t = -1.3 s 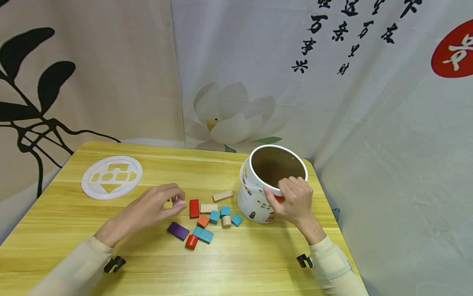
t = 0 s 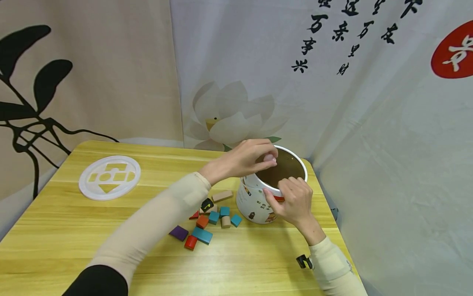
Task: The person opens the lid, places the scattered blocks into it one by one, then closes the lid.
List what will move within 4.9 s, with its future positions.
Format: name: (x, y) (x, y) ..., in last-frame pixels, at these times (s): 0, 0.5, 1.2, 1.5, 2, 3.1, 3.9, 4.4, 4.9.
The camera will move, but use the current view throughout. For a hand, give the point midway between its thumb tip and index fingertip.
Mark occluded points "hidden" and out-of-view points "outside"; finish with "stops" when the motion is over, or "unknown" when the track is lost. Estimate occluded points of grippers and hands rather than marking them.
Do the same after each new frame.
purple rectangular block: (179, 233) (179, 233) (179, 233) (179, 233) (179, 233) (179, 233) (172, 236) (175, 220) (188, 196)
left hand: (272, 162) (279, 164) (264, 167) (241, 171) (199, 196) (180, 235) (175, 234) (179, 218) (191, 195)

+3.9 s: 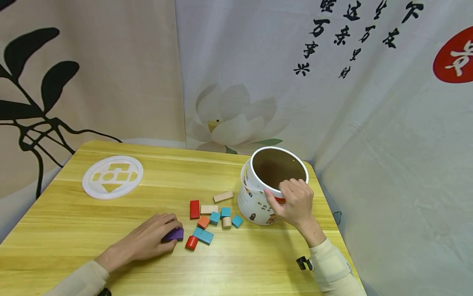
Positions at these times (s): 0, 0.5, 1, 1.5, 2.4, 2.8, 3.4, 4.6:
purple rectangular block: (174, 235) (177, 219) (191, 195) (221, 177) (272, 159) (280, 161) hidden hidden
left hand: (177, 233) (181, 218) (193, 195) (224, 178) (276, 161) (282, 161) (283, 160) (229, 167)

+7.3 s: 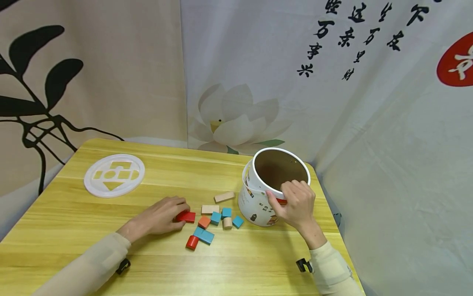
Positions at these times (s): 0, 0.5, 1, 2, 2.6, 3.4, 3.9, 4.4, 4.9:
red rectangular block: (186, 217) (186, 211) (199, 201) (242, 174) (267, 166) (281, 163) hidden hidden hidden
left hand: (184, 217) (183, 214) (199, 204) (241, 176) (264, 168) (279, 165) (283, 163) (269, 166) (236, 179)

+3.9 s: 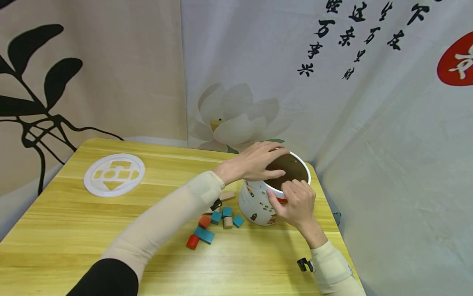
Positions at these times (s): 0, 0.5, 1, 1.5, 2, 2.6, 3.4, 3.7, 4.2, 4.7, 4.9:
blue cube block: (216, 217) (216, 217) (216, 217) (216, 217) (216, 217) (218, 217) (217, 217) (219, 212) (231, 196) (248, 175) (254, 169)
left hand: (284, 162) (270, 166) (237, 179) (223, 208) (219, 216) (217, 217) (218, 218) (220, 214) (231, 198) (248, 177) (255, 171)

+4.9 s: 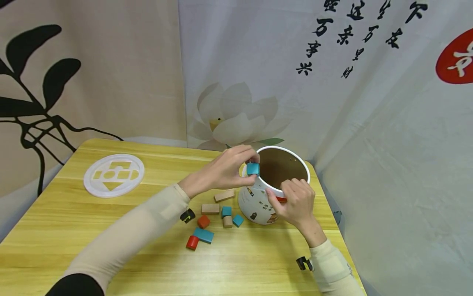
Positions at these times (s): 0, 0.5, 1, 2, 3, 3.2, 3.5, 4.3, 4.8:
blue cube block: (253, 169) (270, 157) (280, 159) hidden hidden hidden hidden hidden hidden
left hand: (253, 170) (271, 159) (281, 159) (278, 159) (223, 192) (216, 205) (211, 217) (204, 223) (202, 224)

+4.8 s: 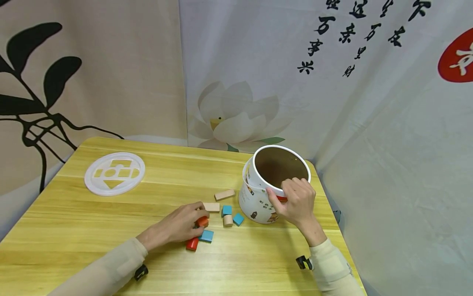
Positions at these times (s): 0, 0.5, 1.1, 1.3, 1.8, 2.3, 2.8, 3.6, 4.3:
orange cube block: (202, 222) (210, 207) (232, 183) (240, 174) (263, 162) (280, 160) (285, 163) hidden hidden
left hand: (203, 223) (209, 210) (231, 186) (240, 177) (263, 164) (281, 163) (286, 164) (280, 162) (234, 174)

